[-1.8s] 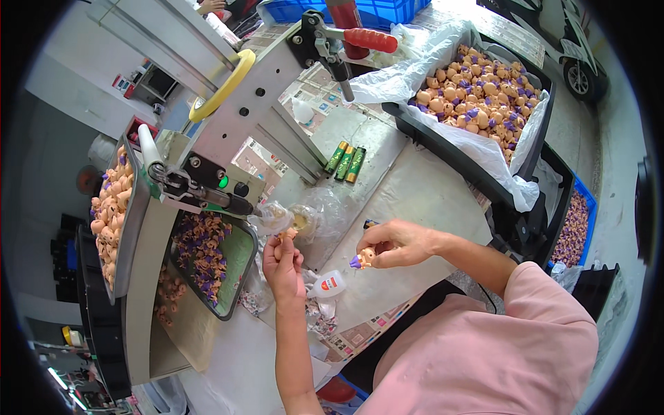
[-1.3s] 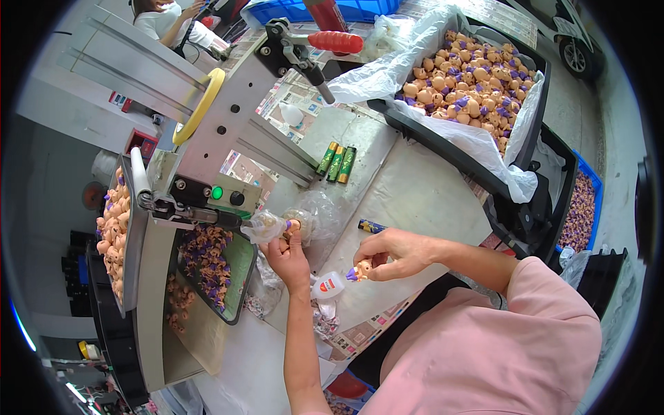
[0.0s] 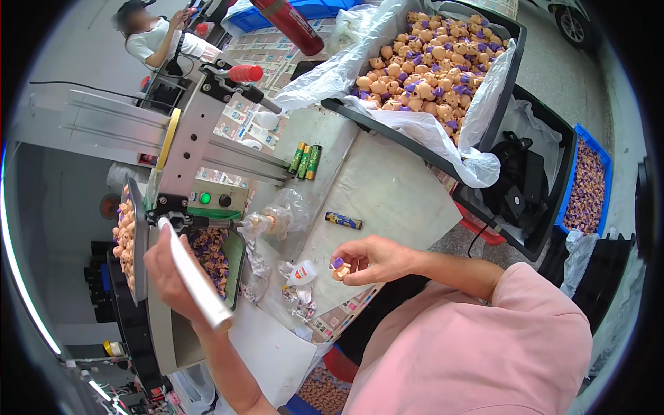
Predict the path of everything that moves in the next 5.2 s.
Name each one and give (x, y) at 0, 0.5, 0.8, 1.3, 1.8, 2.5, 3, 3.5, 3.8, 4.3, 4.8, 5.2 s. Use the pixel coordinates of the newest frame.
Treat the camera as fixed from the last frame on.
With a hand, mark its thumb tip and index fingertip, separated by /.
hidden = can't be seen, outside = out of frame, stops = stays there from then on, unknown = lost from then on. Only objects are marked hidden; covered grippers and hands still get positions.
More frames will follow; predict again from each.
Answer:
peach and purple toy figure: (340, 269) (340, 303) (332, 315) hidden hidden hidden hidden hidden (310, 396) hidden hidden hidden
white press lever handle: (195, 275) (188, 263) stops
left hand: (181, 240)/(165, 226) (323, 308)/(347, 305) (326, 319)/(332, 308) (340, 350)/(347, 341) (322, 358)/(338, 353) (322, 383)/(333, 376) (322, 392)/(331, 385) (321, 394)/(321, 391) (306, 399)/(316, 394) (275, 357)/(267, 354) (255, 349)/(250, 342) (293, 376)/(295, 369)
right hand: (346, 281)/(335, 270) (349, 315)/(329, 301) (343, 326)/(339, 307) (331, 338)/(343, 341) (317, 344)/(335, 350) (318, 372)/(333, 374) (316, 382)/(332, 382) (309, 387)/(325, 392) (309, 407)/(324, 405) (318, 403)/(330, 399) (303, 389)/(314, 383) (269, 350)/(269, 344)

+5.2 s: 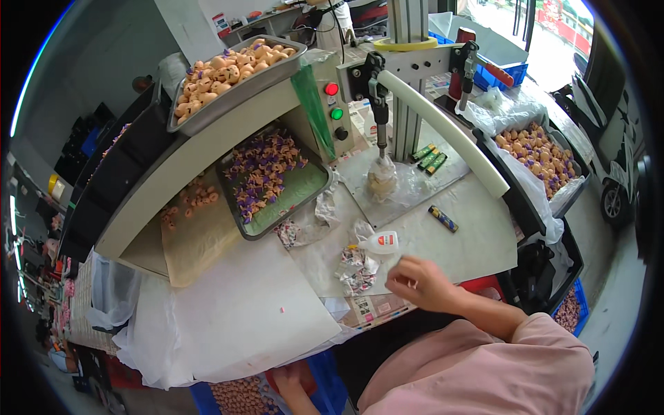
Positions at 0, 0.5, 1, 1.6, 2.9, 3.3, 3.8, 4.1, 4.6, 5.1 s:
white glue bottle: (382, 243) (387, 247) (426, 263) (423, 274) (425, 274) (427, 277) (428, 273) (427, 273) (394, 255) (394, 245)
peach toy head: hidden (358, 321) (370, 279) (369, 283) (371, 279) (373, 278) (373, 278) (373, 278) (360, 290) (330, 314)
peach toy head: hidden (357, 339) (369, 301) hidden hidden hidden hidden hidden (360, 317) (333, 338)
left hand: (306, 356)/(312, 348) (343, 329)/(356, 306) (359, 286)/(362, 272) (369, 294)/(362, 273) (370, 289)/(364, 273) (374, 291)/(364, 273) (375, 291)/(365, 273) (375, 291)/(364, 273) (354, 301)/(352, 283) (317, 323)/(325, 302)
right hand: (389, 291)/(391, 283) (391, 254)/(390, 235) (417, 269)/(417, 253) (407, 280)/(413, 257) (410, 276)/(415, 257) (413, 276)/(417, 257) (413, 273)/(418, 255) (413, 272)/(418, 254) (389, 259)/(395, 243) (304, 204)/(293, 198)

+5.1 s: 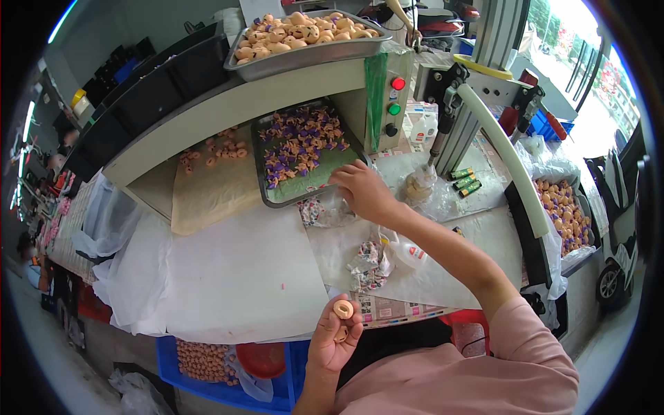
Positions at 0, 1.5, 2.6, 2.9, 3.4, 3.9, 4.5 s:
peach and purple toy figure: (420, 184) (420, 184) (420, 184) (420, 184) (461, 196) hidden hidden
white press lever handle: (510, 150) (510, 150) (473, 54) (429, 43) stops
peach toy head: (343, 309) (385, 297) (392, 297) (374, 303) (393, 283) (430, 194) (448, 187)
peach toy head: (340, 334) hidden (376, 324) hidden hidden hidden hidden
purple toy body: hidden (392, 297) (383, 289) (360, 295) (369, 281) (414, 187) hidden
left hand: (328, 315)/(341, 296) (376, 304)/(380, 294) (372, 303)/(380, 291) (354, 310)/(359, 298) (376, 294)/(372, 281) (425, 195)/(420, 196) (437, 189)/(434, 176)
right hand: (345, 191)/(336, 182) (403, 299)/(388, 288) (478, 44)/(461, 25) (496, 113)/(490, 105) (467, 197)/(470, 184) (567, 195)/(575, 183) (504, 127)/(511, 109)

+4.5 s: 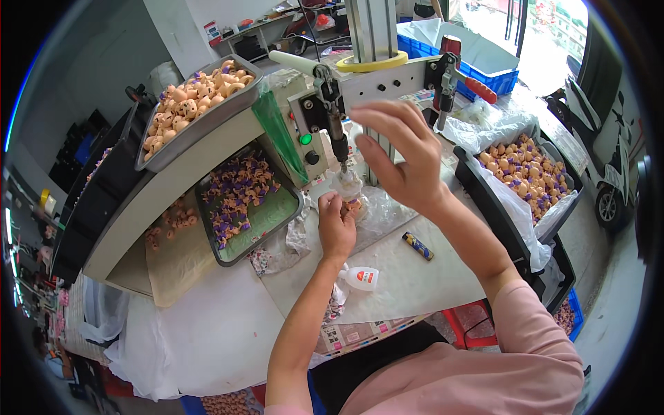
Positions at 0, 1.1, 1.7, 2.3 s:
white glue bottle: (362, 278) (362, 276) (382, 283) (381, 299)
peach toy head: (354, 207) (331, 212) stops
left hand: (352, 209)/(343, 197) (312, 316)/(311, 300) (323, 317)/(319, 304) (323, 317)/(323, 303)
right hand: (360, 137)/(356, 113) (352, 287)/(352, 264) (357, 300)/(363, 282) (355, 310)/(362, 291)

